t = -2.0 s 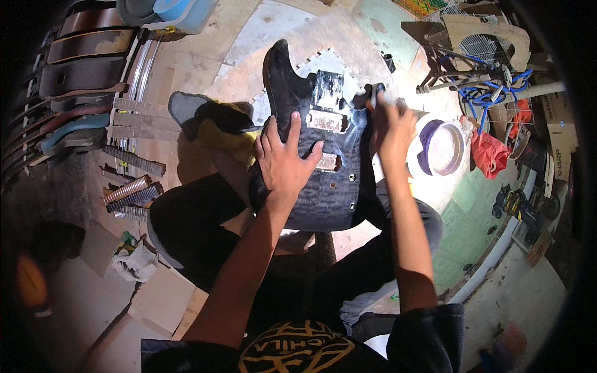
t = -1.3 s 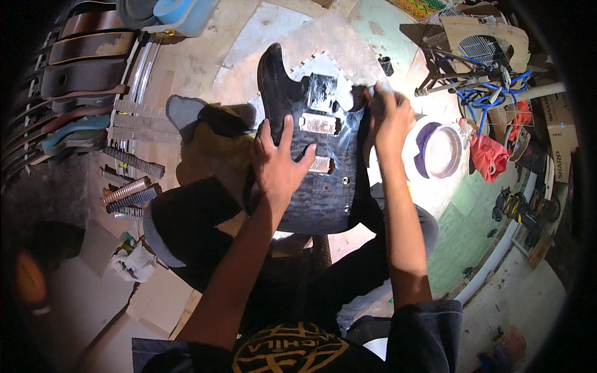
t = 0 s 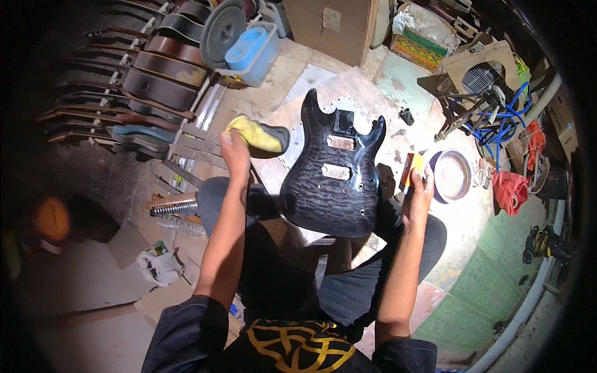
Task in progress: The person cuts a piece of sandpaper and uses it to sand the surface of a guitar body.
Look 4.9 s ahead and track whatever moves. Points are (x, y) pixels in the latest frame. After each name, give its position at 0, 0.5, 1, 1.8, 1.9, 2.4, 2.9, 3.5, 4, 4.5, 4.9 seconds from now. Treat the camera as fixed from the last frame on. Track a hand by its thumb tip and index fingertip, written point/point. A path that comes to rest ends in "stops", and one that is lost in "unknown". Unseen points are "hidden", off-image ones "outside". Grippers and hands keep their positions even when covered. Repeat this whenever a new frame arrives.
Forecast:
orange sanding block with sandpaper: (412, 172) (393, 190) (370, 197) (369, 195) (371, 195) (381, 195) (383, 202) (385, 200) (389, 199) (382, 207) (384, 204)
yellow and grey cloth: (258, 136) (325, 167) (355, 146) (368, 141) (366, 148) (304, 165) (288, 159) stops
left hand: (236, 129)/(237, 130) (293, 148)/(293, 138) (365, 169)/(361, 142) (369, 161)/(376, 145) (365, 170)/(371, 156) (287, 163)/(283, 153) (386, 148)/(379, 123) (388, 155)/(381, 125) (369, 179)/(357, 149) (403, 126)/(388, 103) (365, 88)/(350, 72)
right hand: (412, 169)/(419, 160) (386, 186)/(402, 183) (362, 196)/(378, 190) (363, 197)/(380, 190) (366, 196)/(383, 189) (375, 194)/(392, 191) (377, 199)/(394, 200) (379, 198)/(395, 199) (384, 197)/(397, 198) (378, 204)/(391, 205) (379, 201)/(392, 202)

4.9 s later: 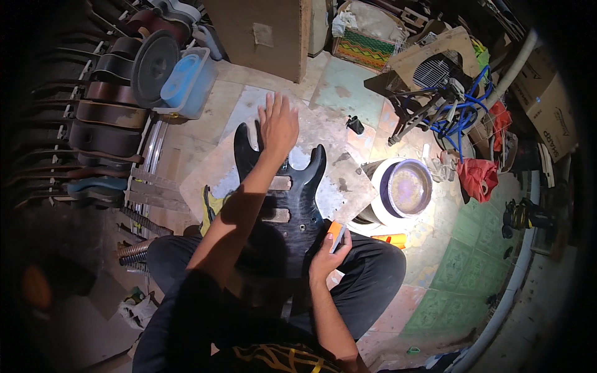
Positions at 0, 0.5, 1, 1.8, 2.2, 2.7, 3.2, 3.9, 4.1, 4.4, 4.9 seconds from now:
orange sanding block with sandpaper: (336, 235) (337, 235) (344, 230) (429, 211) (407, 192) (426, 188) (326, 182) (326, 171) (327, 163) stops
left hand: (299, 112)/(281, 97) (350, 167)/(319, 139) (333, 202)/(317, 166) (332, 185)/(314, 151) (317, 243)/(304, 207) (261, 202)/(246, 182) (279, 183)/(249, 162) stops
right hand: (329, 234)/(344, 230) (332, 235)/(346, 230) (339, 230)/(349, 226) (428, 211)/(437, 204) (407, 197)/(415, 185) (415, 187)/(425, 182) (329, 189)/(333, 168) (323, 181)/(323, 164) stops

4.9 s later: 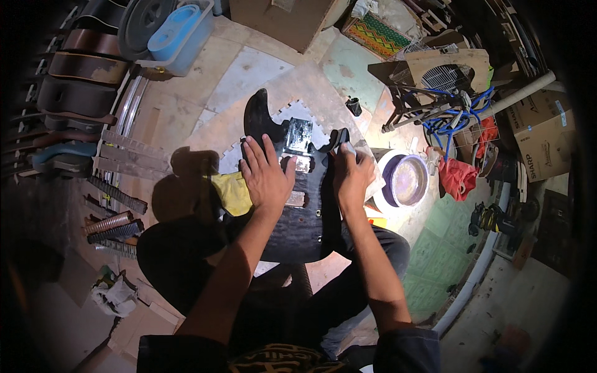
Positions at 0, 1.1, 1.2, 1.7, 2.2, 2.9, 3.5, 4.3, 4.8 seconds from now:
orange sanding block with sandpaper: (344, 149) (323, 161) (320, 180) (308, 221) (317, 176) (322, 183) (315, 223) (316, 191) (313, 199)
black guitar body: (295, 188) (295, 187) (292, 188) (291, 186) (292, 184) (292, 187) (289, 188) (284, 182) (290, 186)
left hand: (291, 159)/(262, 136) (285, 158)/(262, 135) (287, 157)/(264, 135) (281, 160)/(258, 136) (280, 161)/(259, 137) (281, 160)/(260, 136) (277, 160)/(257, 136) (270, 154)/(254, 134) (278, 160)/(259, 136)
right hand: (338, 164)/(341, 146) (317, 185)/(317, 164) (316, 196)/(319, 177) (306, 226)/(306, 212) (311, 198)/(317, 181) (311, 204)/(319, 186) (309, 227)/(314, 213) (308, 206)/(314, 190) (308, 214)/(309, 199)

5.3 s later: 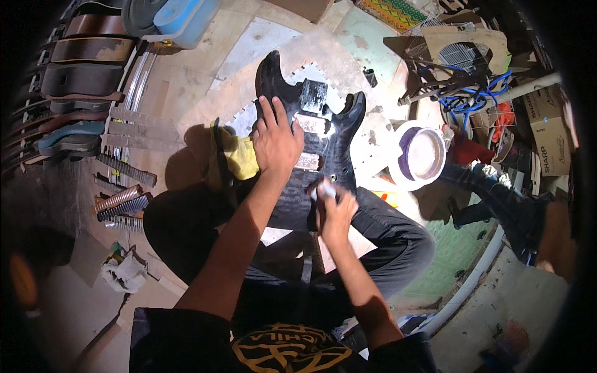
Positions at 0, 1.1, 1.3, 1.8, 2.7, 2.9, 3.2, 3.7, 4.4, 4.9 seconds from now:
orange sanding block with sandpaper: (324, 190) (318, 195) (329, 140) (333, 162) (328, 176) (331, 149) (333, 123) (333, 151) (334, 134) (329, 188)
right hand: (322, 191)/(322, 175) (317, 194)/(317, 180) (327, 157)/(328, 135) (328, 175)/(331, 160) (322, 187)/(324, 170) (324, 165)/(326, 146) (329, 136)/(333, 119) (327, 166)/(330, 146) (330, 153)/(335, 135) (321, 198)/(325, 180)

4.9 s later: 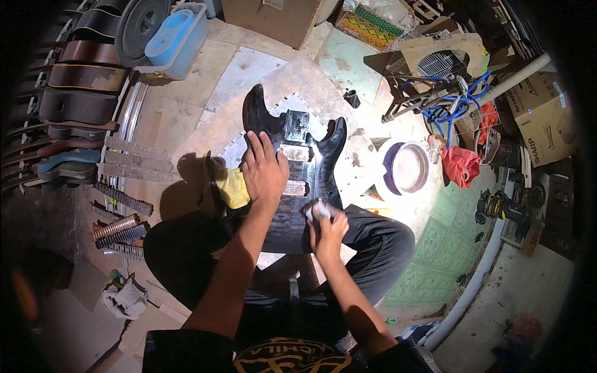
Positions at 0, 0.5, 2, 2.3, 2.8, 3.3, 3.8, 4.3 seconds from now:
orange sanding block with sandpaper: (318, 211) (327, 190) (345, 143) (346, 140) (342, 147) (351, 121) (343, 134) (357, 152)
right hand: (311, 221)/(313, 204) (319, 200)/(326, 184) (341, 153)/(347, 138) (341, 151)/(348, 135) (338, 156)/(345, 143) (348, 126)/(357, 115) (339, 142)/(347, 128) (367, 146)/(367, 136)

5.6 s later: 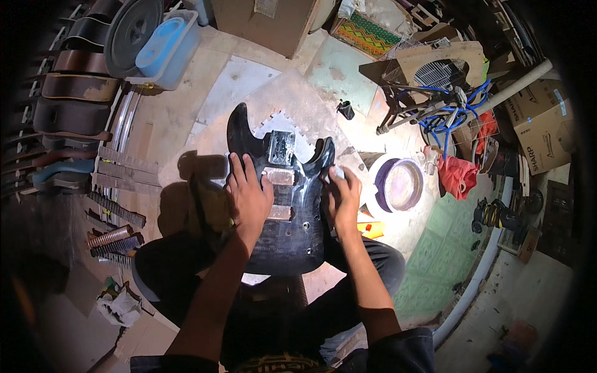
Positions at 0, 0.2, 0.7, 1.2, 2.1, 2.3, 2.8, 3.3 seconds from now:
orange sanding block with sandpaper: (336, 173) (345, 148) (339, 156) (339, 150) (342, 146) (343, 138) (340, 157) (343, 141)
right hand: (333, 190)/(331, 169) (341, 167)/(343, 146) (338, 172)/(337, 152) (335, 167)/(335, 149) (339, 163)/(340, 144) (340, 154)/(343, 133) (335, 172)/(337, 155) (340, 161)/(341, 141)

